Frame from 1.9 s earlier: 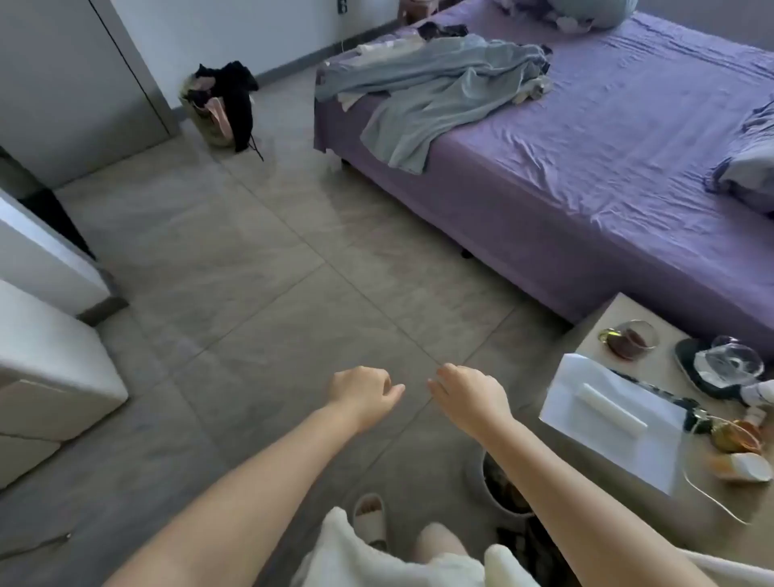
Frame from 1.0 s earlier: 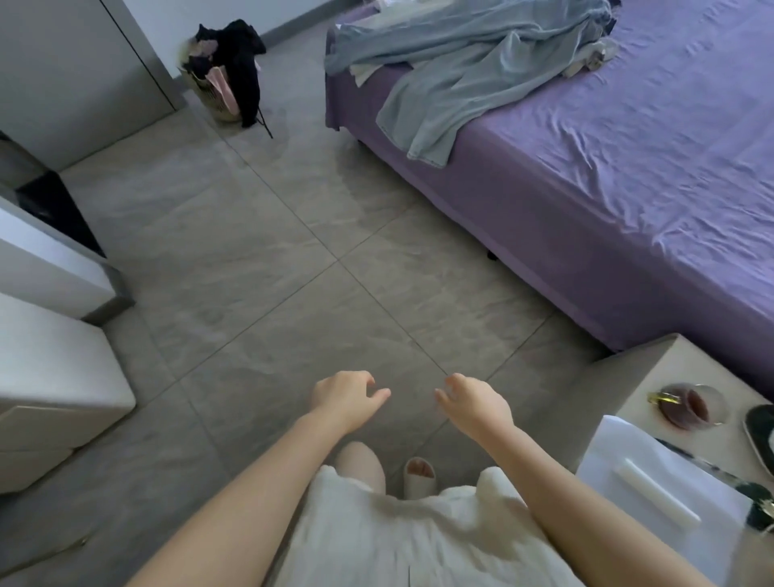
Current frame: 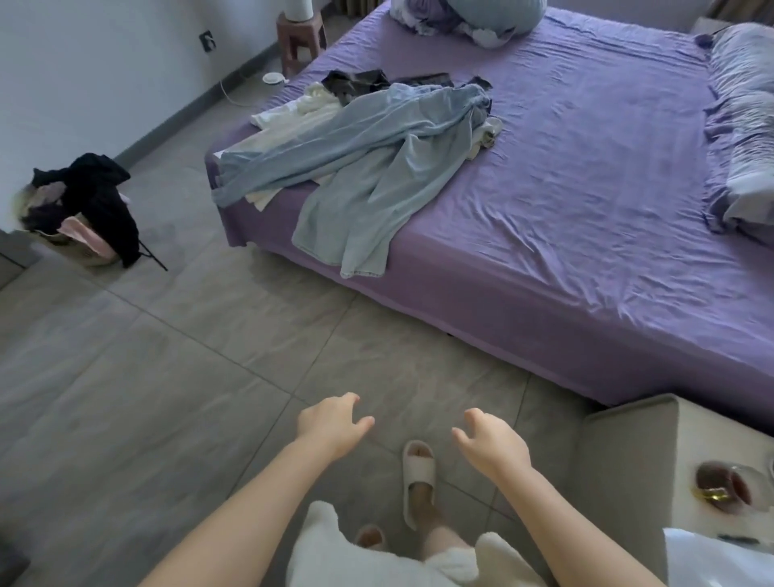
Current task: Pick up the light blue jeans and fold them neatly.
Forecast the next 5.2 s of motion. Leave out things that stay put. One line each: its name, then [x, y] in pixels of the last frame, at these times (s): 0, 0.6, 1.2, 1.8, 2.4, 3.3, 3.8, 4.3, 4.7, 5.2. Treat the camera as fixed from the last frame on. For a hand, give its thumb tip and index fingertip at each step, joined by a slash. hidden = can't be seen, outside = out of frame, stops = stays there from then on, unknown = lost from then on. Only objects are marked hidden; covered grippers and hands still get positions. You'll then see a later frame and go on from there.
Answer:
light blue ripped jeans: [365, 127] [365, 127] [365, 127] [365, 127] [365, 127] [365, 127] [365, 127] [425, 133] [418, 85] [395, 24]
left hand: [371, 409]/[356, 390] [389, 307]/[372, 300] [368, 217]/[359, 218] [391, 164]/[381, 166] [387, 105]/[380, 108] [418, 58]/[414, 62] [432, 83]/[426, 86] [434, 74]/[433, 79] [435, 45]/[437, 47] [424, 7]/outside
right hand: [457, 420]/[467, 416] [439, 304]/[448, 304] [427, 223]/[438, 222] [433, 176]/[443, 179] [427, 120]/[438, 124] [437, 69]/[451, 72] [449, 81]/[465, 79] [463, 87]/[468, 88] [461, 26]/[467, 36] outside

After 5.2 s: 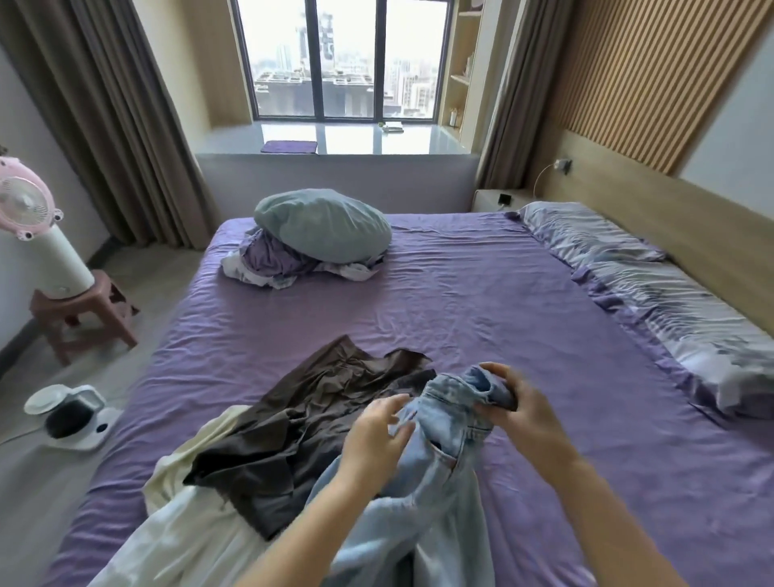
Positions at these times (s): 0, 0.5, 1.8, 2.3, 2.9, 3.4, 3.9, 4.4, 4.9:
light blue ripped jeans: [399, 502] outside hidden hidden hidden hidden hidden hidden outside
left hand: [413, 422]/[409, 394] [605, 438]/[608, 403] unknown
right hand: [472, 408]/[474, 371] [653, 422]/[643, 411] outside unknown

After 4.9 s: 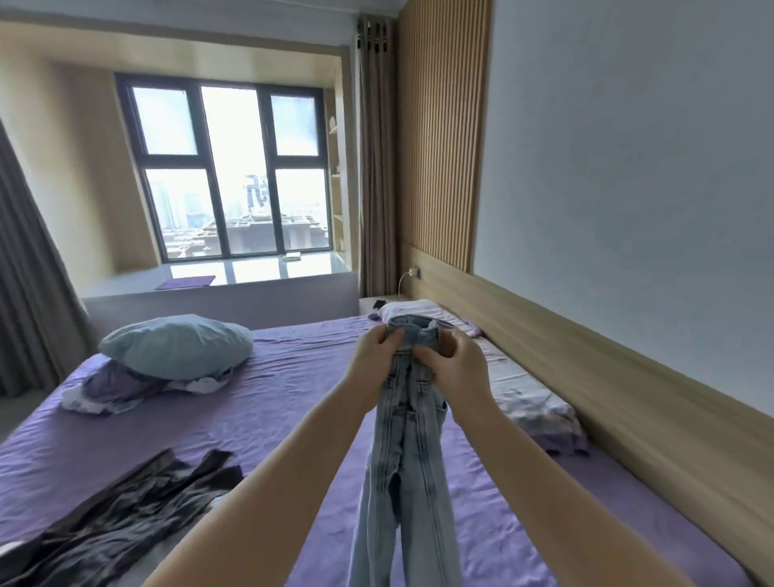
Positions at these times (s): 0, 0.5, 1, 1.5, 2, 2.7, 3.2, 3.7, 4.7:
light blue ripped jeans: [409, 484] [419, 459] [414, 469] [393, 548] [354, 572] outside outside outside [422, 476]
left hand: [400, 332]/[410, 334] [396, 325]/[405, 327] [346, 302]/[360, 307] [373, 352]/[353, 344] [322, 414]/[258, 367] [72, 493]/[51, 417] outside outside [261, 441]/[219, 421]
right hand: [414, 345]/[422, 340] [440, 346]/[427, 316] [423, 342]/[409, 329] [337, 380]/[349, 355] [314, 440]/[321, 421] outside outside outside [397, 392]/[408, 379]

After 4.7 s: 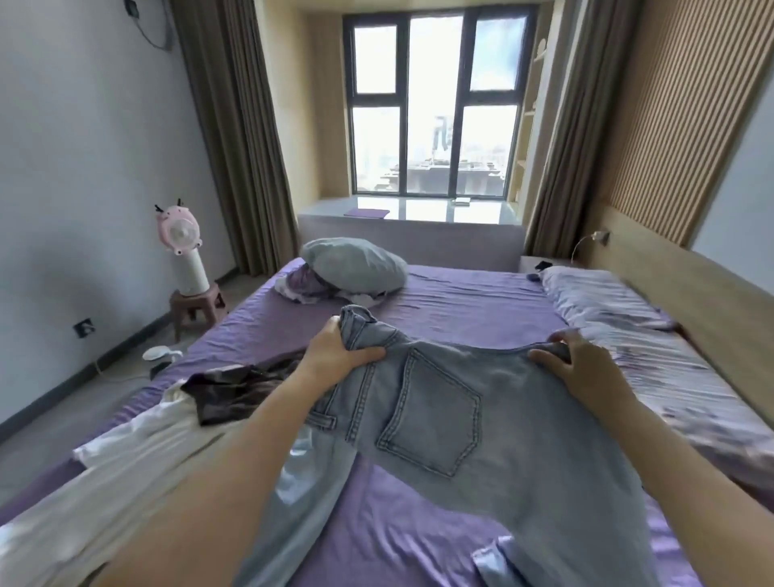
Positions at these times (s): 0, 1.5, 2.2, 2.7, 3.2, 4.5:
light blue ripped jeans: [532, 448] [433, 529] [456, 549] [502, 488] [465, 500] [432, 508]
left hand: [385, 352]/[358, 325] [377, 488]/[383, 469] [454, 513]/[449, 485] [586, 509]/[575, 487] [472, 465]/[473, 460] [477, 490]/[480, 468]
right hand: [529, 355]/[547, 346] [443, 491]/[445, 486] [498, 520]/[501, 498] [568, 492]/[567, 483] [513, 518]/[518, 497] [505, 507]/[511, 510]

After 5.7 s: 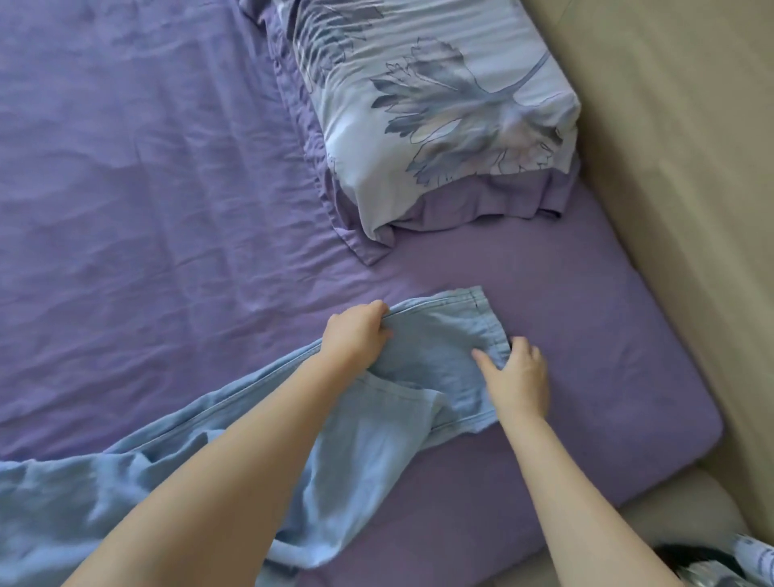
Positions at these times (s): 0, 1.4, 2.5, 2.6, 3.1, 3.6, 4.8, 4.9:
light blue ripped jeans: [157, 484] [173, 523] [188, 523] [208, 519] [195, 496] [208, 466] [218, 494] [215, 497]
left hand: [383, 325]/[382, 314] [271, 397]/[285, 389] [305, 411]/[297, 392] [317, 417]/[304, 411] [370, 357]/[362, 329] [447, 329]/[440, 321] [463, 409]/[457, 346] [458, 409]/[456, 348]
right hand: [476, 350]/[509, 345] [355, 394]/[361, 344] [488, 338]/[496, 314] [472, 343]/[490, 311] [481, 347]/[509, 332] [519, 383]/[535, 377] [532, 393]/[560, 383] [530, 394]/[551, 369]

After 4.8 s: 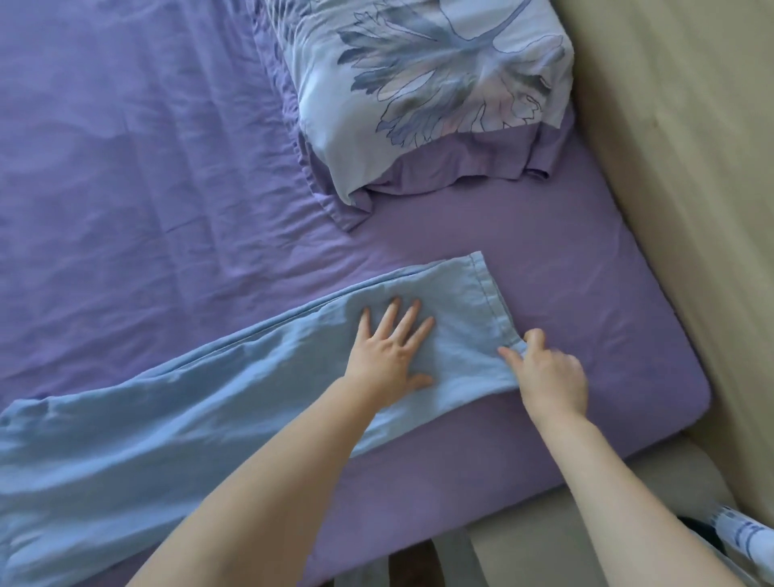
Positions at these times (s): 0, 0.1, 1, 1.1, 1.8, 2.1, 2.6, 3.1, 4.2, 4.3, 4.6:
light blue ripped jeans: [193, 442] [191, 445] [161, 454] [163, 447] [147, 455] [126, 462] [100, 471] [88, 470] [53, 471] [66, 471] [14, 492]
left hand: [432, 373]/[429, 312] [427, 374]/[428, 314] [170, 383]/[166, 376] [161, 363]/[159, 360] [99, 394]/[97, 383] [21, 413]/[34, 406] [16, 435]/[14, 436] [26, 433]/[22, 372] outside outside outside
right hand: [503, 360]/[533, 350] [501, 360]/[523, 336] [290, 335]/[288, 310] [294, 330]/[292, 306] [172, 422]/[134, 394] [162, 424]/[129, 391] [120, 474]/[82, 442] [84, 471]/[66, 422] outside outside outside

